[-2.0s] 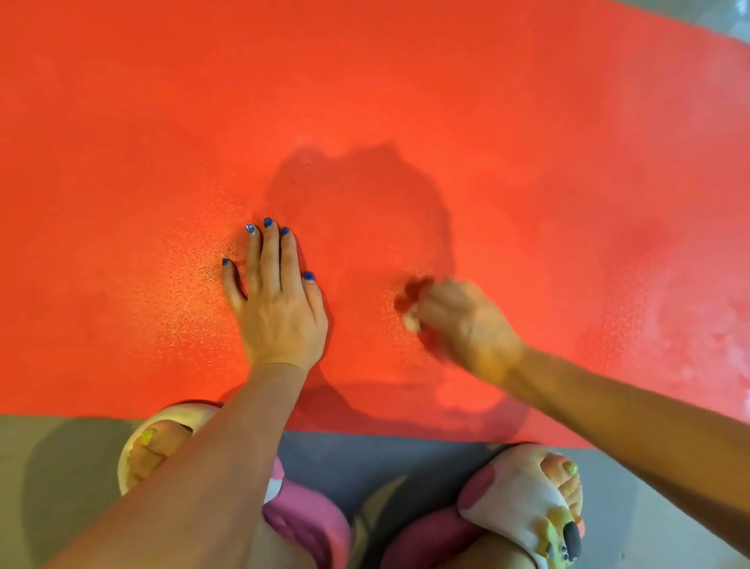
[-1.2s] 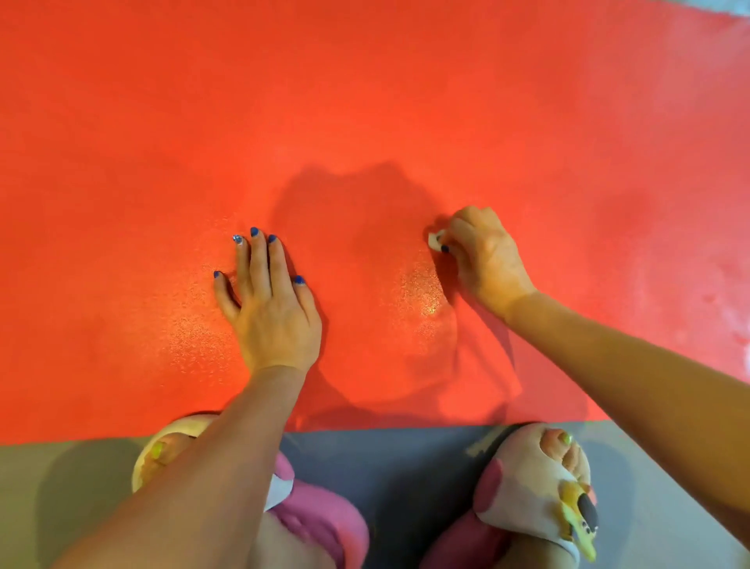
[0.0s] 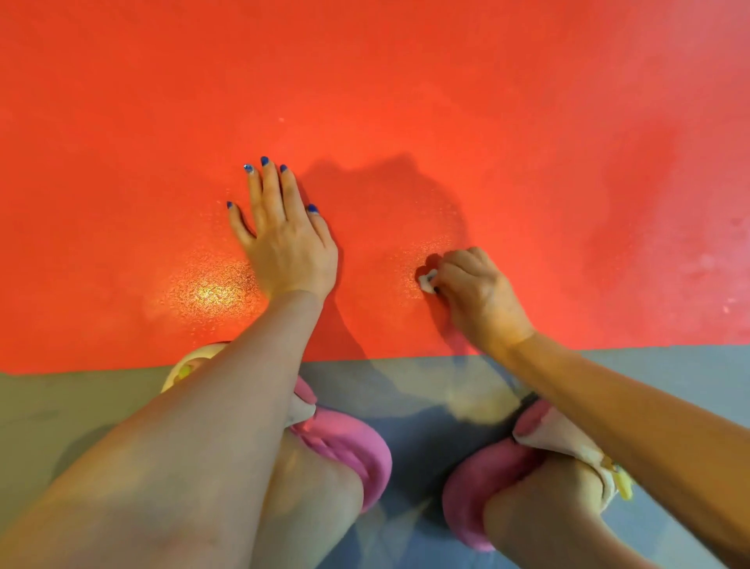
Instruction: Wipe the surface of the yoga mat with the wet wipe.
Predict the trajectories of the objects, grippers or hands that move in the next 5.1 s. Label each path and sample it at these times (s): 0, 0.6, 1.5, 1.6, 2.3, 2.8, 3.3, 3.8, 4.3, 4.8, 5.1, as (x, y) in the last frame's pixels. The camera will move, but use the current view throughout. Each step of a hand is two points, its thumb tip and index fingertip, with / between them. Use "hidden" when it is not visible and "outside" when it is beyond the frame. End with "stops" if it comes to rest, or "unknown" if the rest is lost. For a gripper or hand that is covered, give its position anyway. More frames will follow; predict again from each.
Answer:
white wet wipe: (428, 282) (435, 330) (473, 330) (478, 326) (499, 318) (579, 286) (544, 224) (551, 201) (583, 162) (574, 146) (484, 148)
left hand: (303, 210)/(276, 169) (302, 211)/(275, 170) (336, 251)/(305, 213) (334, 252)/(303, 211) (396, 212)/(372, 166) (393, 214)/(365, 173) (392, 215)/(364, 174) (389, 220)/(363, 179) (388, 145)/(355, 101) stops
right hand: (441, 273)/(433, 285) (464, 315)/(445, 335) (500, 330)/(479, 331) (505, 323)/(487, 328) (532, 316)/(504, 316) (592, 292)/(589, 289) (560, 225)/(553, 232) (566, 207)/(562, 211) (604, 167)/(596, 166) (593, 147)/(585, 152) (509, 142)/(497, 145)

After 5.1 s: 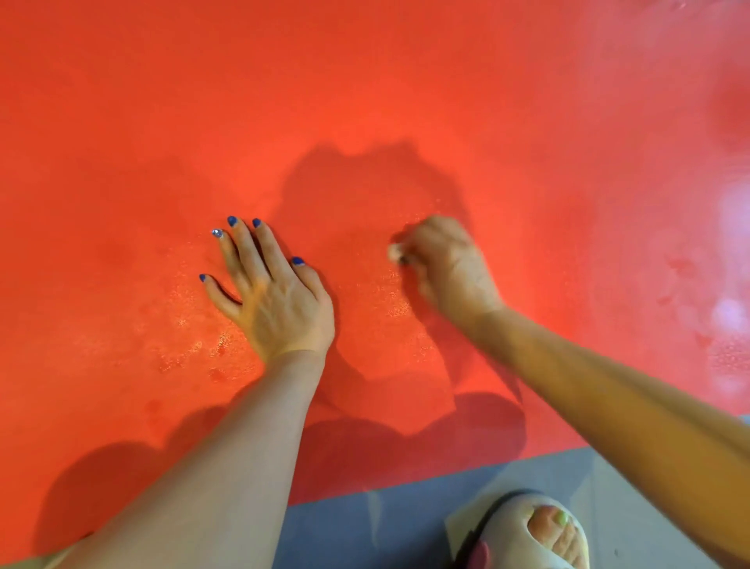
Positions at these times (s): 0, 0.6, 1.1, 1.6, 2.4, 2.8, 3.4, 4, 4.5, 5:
white wet wipe: (396, 252) (473, 248) (473, 248) (449, 236) (419, 165) (403, 171) (368, 128) (346, 103) (376, 44) outside
left hand: (288, 267)/(250, 227) (302, 264)/(254, 222) (292, 275)/(253, 222) (318, 244)/(276, 201) (316, 244)/(276, 204) (316, 241)/(278, 202) (323, 213)/(286, 173) stops
right hand: (418, 252)/(406, 254) (509, 244)/(486, 211) (528, 293)/(493, 282) (459, 254)/(451, 235) (434, 175)/(428, 176) (428, 177)/(412, 174) (383, 138)/(375, 138) (362, 100)/(359, 106) (393, 44)/(391, 47) outside

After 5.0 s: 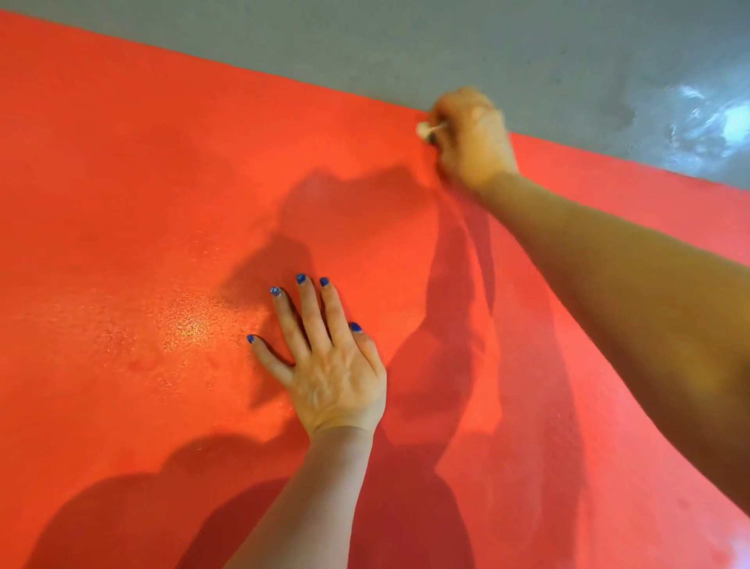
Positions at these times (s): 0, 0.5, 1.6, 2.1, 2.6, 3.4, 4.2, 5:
white wet wipe: (424, 130) (472, 217) (623, 163) (604, 189) (607, 221) (595, 249) (594, 318) (572, 351)
left hand: (345, 331)/(316, 285) (346, 330)/(318, 284) (422, 331)/(403, 284) (425, 332)/(405, 284) (424, 332)/(405, 283) (447, 370)/(432, 318) stops
right hand: (433, 131)/(433, 133) (486, 220)/(483, 216) (634, 175)/(623, 166) (614, 202)/(605, 196) (620, 235)/(609, 229) (606, 266)/(592, 256) (607, 331)/(593, 321) (589, 363)/(573, 352)

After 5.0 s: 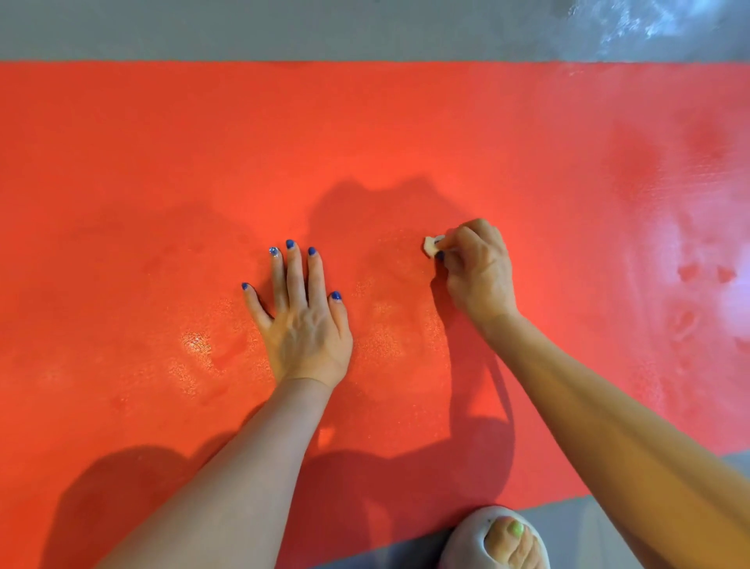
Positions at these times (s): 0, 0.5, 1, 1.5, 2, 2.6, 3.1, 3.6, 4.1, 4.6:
white wet wipe: (431, 246) (382, 282) (372, 310) (354, 342) (346, 377) (442, 350) (443, 348) (460, 372) (451, 404) (440, 435)
left hand: (330, 294)/(307, 252) (319, 369)/(300, 321) (318, 368)/(299, 322) (317, 368)/(298, 323) (317, 368)/(298, 323) (321, 363)/(301, 318) (319, 441)/(303, 392) (316, 441)/(300, 393) (320, 441)/(304, 392) (326, 445)/(306, 390)
right hand: (456, 255)/(442, 250) (399, 281)/(390, 287) (384, 318)/(375, 321) (368, 344)/(359, 347) (364, 378)/(352, 381) (461, 358)/(443, 345) (461, 352)/(450, 345) (481, 388)/(467, 380) (463, 410)/(458, 407) (459, 440)/(449, 437)

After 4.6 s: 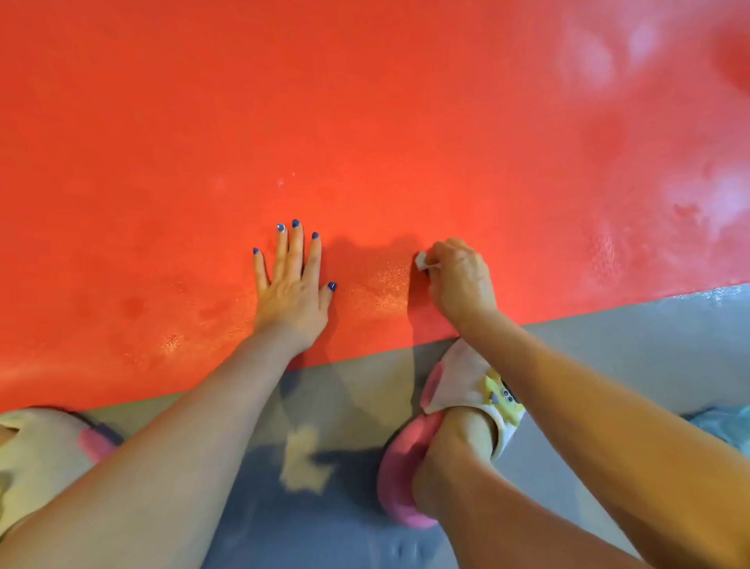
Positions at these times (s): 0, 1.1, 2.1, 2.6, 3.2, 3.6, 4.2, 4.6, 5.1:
white wet wipe: (422, 262) (419, 320) (419, 320) (423, 303) (429, 280) (434, 263) (305, 299) (210, 326) (79, 362)
red yoga mat: (375, 158) (375, 158) (375, 158) (356, 178) (351, 176) (364, 150) (321, 131) (145, 187) (61, 219)
left hand: (327, 278)/(309, 230) (325, 301)/(319, 263) (305, 382)/(337, 298) (307, 397)/(325, 311) (255, 350)/(315, 298) (227, 332)/(317, 261) outside outside outside
right hand: (438, 267)/(430, 268) (427, 304)/(418, 293) (431, 355)/(416, 290) (385, 375)/(379, 287) (421, 358)/(396, 285) (495, 326)/(424, 250) (295, 306)/(130, 245) (83, 388)/outside (85, 409)/outside

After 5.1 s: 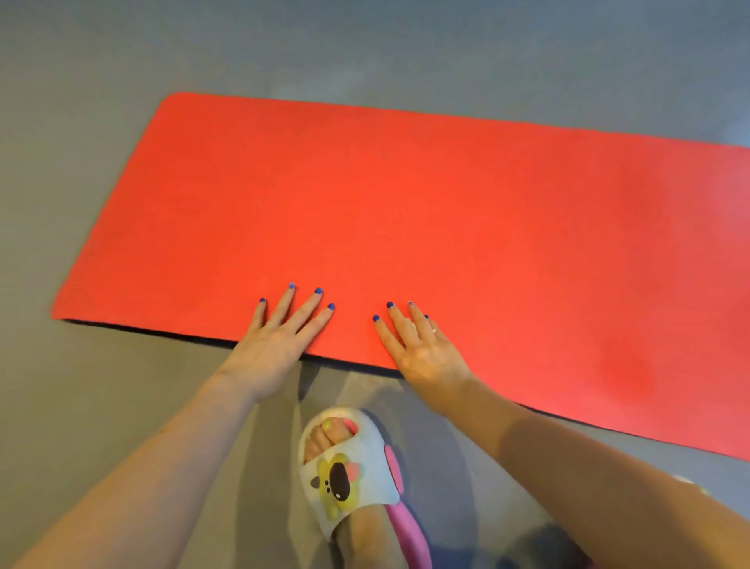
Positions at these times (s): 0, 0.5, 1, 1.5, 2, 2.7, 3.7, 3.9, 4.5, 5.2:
white wet wipe: (435, 332) (439, 349) (443, 364) (394, 349) (382, 361) (451, 346) (440, 313) (399, 307) (391, 284) (435, 281)
red yoga mat: (439, 246) (429, 228) stops
left hand: (276, 355)/(327, 299) (349, 315)/(369, 279) (363, 304)/(361, 274) stops
right hand: (420, 365)/(383, 314) (419, 401)/(407, 352) (453, 370)/(440, 351) (411, 365)/(395, 351) (392, 368)/(384, 367) (466, 352)/(453, 349) (451, 324)/(437, 318) (407, 314)/(401, 310) (406, 293)/(394, 288) (444, 283)/(439, 285)

